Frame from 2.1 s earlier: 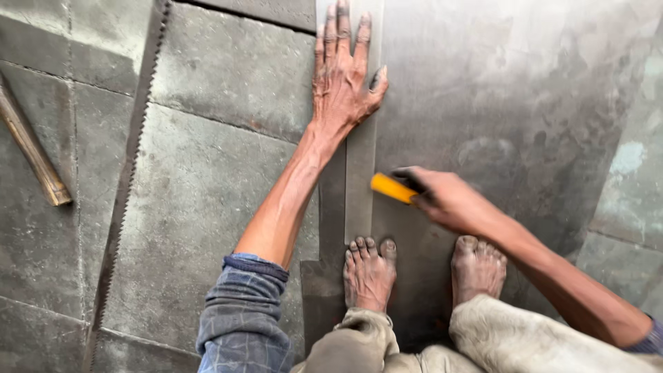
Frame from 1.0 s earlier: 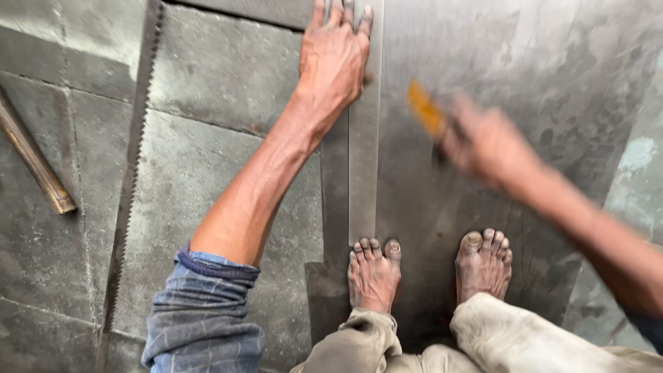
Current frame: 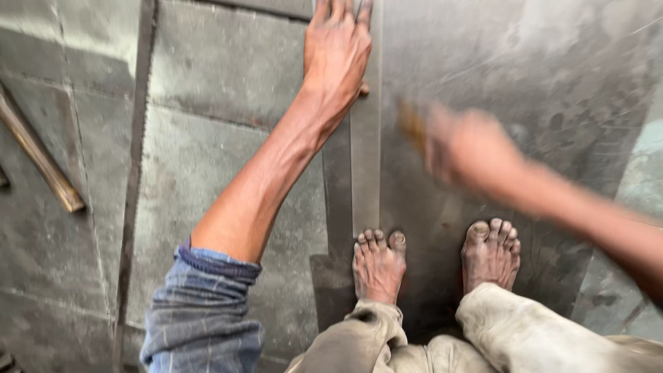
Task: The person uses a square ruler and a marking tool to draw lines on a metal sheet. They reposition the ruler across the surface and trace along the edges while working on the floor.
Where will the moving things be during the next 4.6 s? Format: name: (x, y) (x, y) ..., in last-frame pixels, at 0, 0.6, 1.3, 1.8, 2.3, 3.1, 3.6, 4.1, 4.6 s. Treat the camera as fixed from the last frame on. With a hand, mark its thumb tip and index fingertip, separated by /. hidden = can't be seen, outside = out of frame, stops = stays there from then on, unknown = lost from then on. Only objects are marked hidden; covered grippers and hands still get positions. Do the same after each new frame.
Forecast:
steel L-shaped square ruler: (366, 119) (367, 119) (373, 131) (374, 129) (373, 129) (373, 120) (373, 115) (374, 117) (374, 122)
yellow marking tool: (414, 128) (378, 209) (368, 224) (368, 218) (370, 218) (422, 145) hidden hidden (473, 43)
left hand: (353, 87)/outside (372, 84)/outside (389, 58)/(375, 2) (390, 54)/outside (389, 53)/outside (394, 57)/outside (368, 89)/outside (370, 88)/outside (389, 53)/outside
right hand: (432, 138)/(436, 130) (407, 227)/(382, 203) (395, 225)/(361, 206) (395, 224)/(360, 205) (395, 225)/(360, 205) (434, 158)/(442, 143) (426, 159)/(411, 114) unknown

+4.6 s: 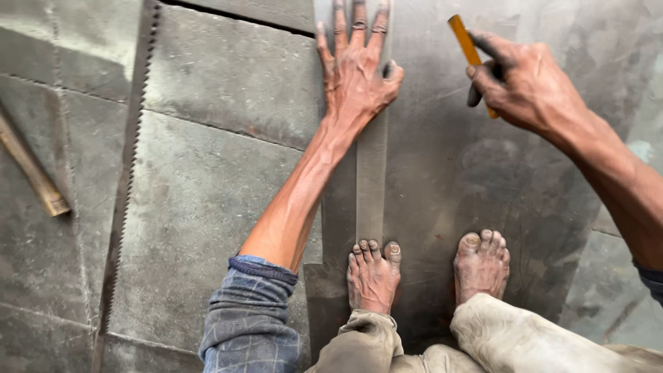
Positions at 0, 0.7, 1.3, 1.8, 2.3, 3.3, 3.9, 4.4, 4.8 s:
steel L-shaped square ruler: (373, 130) (377, 122) (374, 138) (387, 139) (388, 136) (388, 137) (388, 141) (389, 136) (387, 133)
yellow marking tool: (471, 57) (405, 156) (363, 218) (377, 218) (375, 217) (374, 216) (375, 217) (384, 213) (485, 69)
left hand: (389, 63)/outside (377, 48)/outside (399, 65)/(385, 12) (411, 69)/(387, 17) (409, 68)/(398, 15) (408, 73)/(395, 18) unknown
right hand: (474, 67)/(469, 29) (426, 42)/(433, 31) (390, 220)/(357, 200) (403, 222)/(372, 201) (402, 221)/(370, 200) (402, 222)/(372, 200) (402, 220)/(372, 201) (402, 219)/(390, 194) (483, 89)/(494, 69)

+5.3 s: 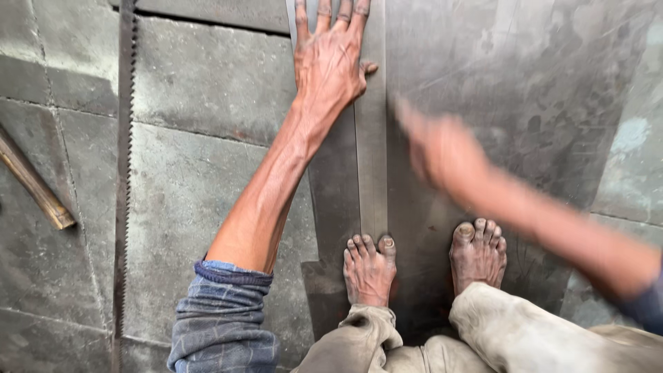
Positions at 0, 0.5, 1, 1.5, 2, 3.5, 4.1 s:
steel L-shaped square ruler: (371, 122) (372, 121) (376, 119) (505, 90) (615, 85) (595, 76) (609, 90)
yellow marking tool: (446, 109) (431, 155) (419, 194) hidden hidden (581, 195) (585, 195)
left hand: (373, 63)/outside (375, 67)/outside (374, 130)/(352, 90) (531, 193)/(505, 122) outside (632, 18)/outside (622, 22)/outside
right hand: (419, 150)/(407, 106) (431, 64)/(432, 63) (435, 209)/(432, 191) (542, 169)/(536, 164) (599, 188)/(603, 179) (548, 222)/(600, 177) (553, 216)/(600, 174)

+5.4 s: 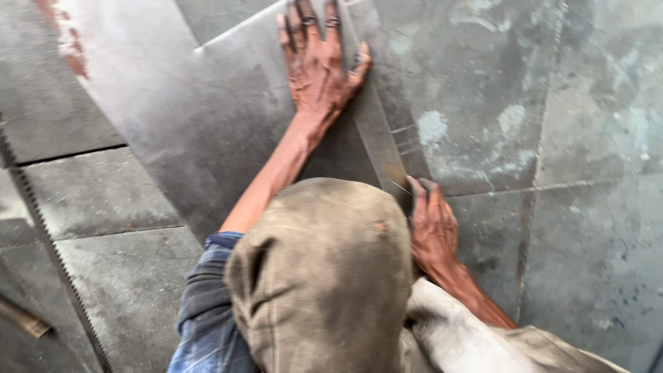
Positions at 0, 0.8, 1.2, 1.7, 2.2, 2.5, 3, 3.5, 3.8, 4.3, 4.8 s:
steel L-shaped square ruler: (364, 98) (367, 101) (359, 89) (358, 87) (362, 82) (359, 90) (357, 87) (361, 65) (367, 68) (371, 73) (377, 87)
yellow marking tool: (401, 184) (403, 183) (408, 188) (364, 8) (424, 192) (385, 21) (397, 111) (408, 186) (415, 181) stops
left hand: (362, 46)/outside (365, 44)/outside (369, 46)/outside (345, 86)/(325, 6) (348, 79)/outside (346, 85)/outside (344, 76)/outside (372, 37)/outside (378, 36)/outside stops
right hand: (396, 213)/(415, 178) (393, 210)/(413, 175) (405, 199)/(421, 173) (375, 25)/outside (442, 214)/(420, 185) (399, 43)/(388, 10) (428, 161)/(396, 123) (403, 214)/(422, 166) (405, 211)/(425, 166) stops

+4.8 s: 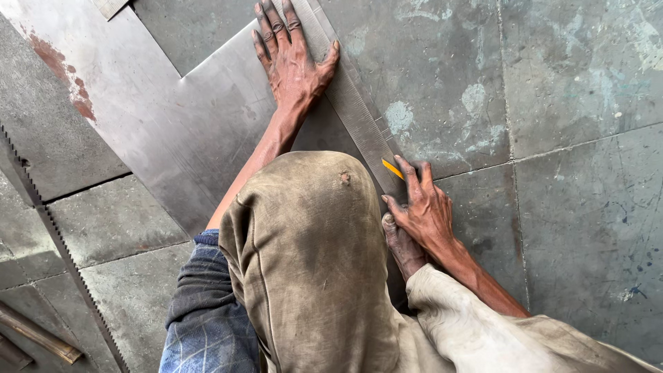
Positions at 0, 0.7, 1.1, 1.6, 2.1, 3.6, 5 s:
steel L-shaped square ruler: (340, 88) (344, 91) (330, 73) (322, 60) (324, 70) (137, 113) (337, 322)
yellow marking tool: (394, 170) (394, 169) (411, 114) (332, 1) hidden outside (250, 1)
large notched metal sheet: (223, 130) (223, 130) (223, 130) (223, 130) (223, 130) (223, 130) (315, 209)
left hand: (337, 46)/(283, 0) (335, 44)/(286, 3) (329, 40)/outside (329, 37)/outside (319, 29)/outside (163, 213)/(131, 230) (401, 343)/(399, 362)
right hand: (386, 199)/(400, 155) (386, 198)/(399, 156) (412, 122)/(409, 109) (341, 17)/outside (424, 190)/(408, 162) (460, 7)/outside (274, 30)/outside

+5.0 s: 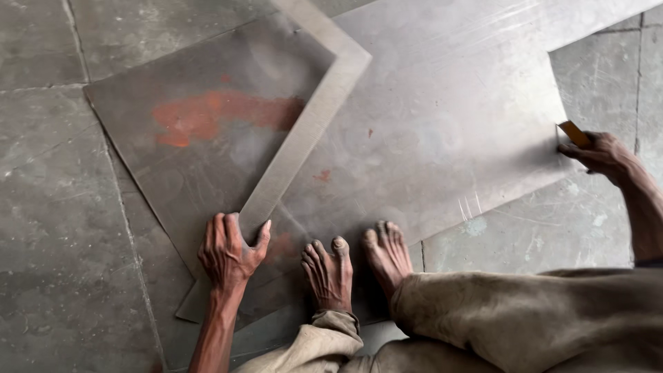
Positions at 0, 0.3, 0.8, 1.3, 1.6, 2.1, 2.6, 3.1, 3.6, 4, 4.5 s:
steel L-shaped square ruler: (294, 150) (216, 125) (359, 49) (359, 59) (360, 59) (349, 63) stops
yellow marking tool: (575, 135) (504, 146) outside (468, 51) (469, 52) (508, 58) (441, 85) (428, 82) (431, 82) (428, 110) (432, 81)
large notched metal sheet: (378, 140) (313, 127) (308, 111) stops
left hand: (265, 224)/(236, 222) (175, 186)/(144, 174) (279, 97)/(252, 70) (289, 78)/(308, 34) (283, 81)/(301, 48) stops
right hand: (555, 147)/(572, 142) (494, 163)/(492, 147) (486, 24)/outside (458, 68)/(469, 49) (461, 64)/(476, 52) (508, 50)/(497, 47) (433, 89)/(432, 78) (425, 86)/(434, 87) (427, 86)/(429, 77) (433, 99)/(437, 91) (428, 85)/(427, 77)

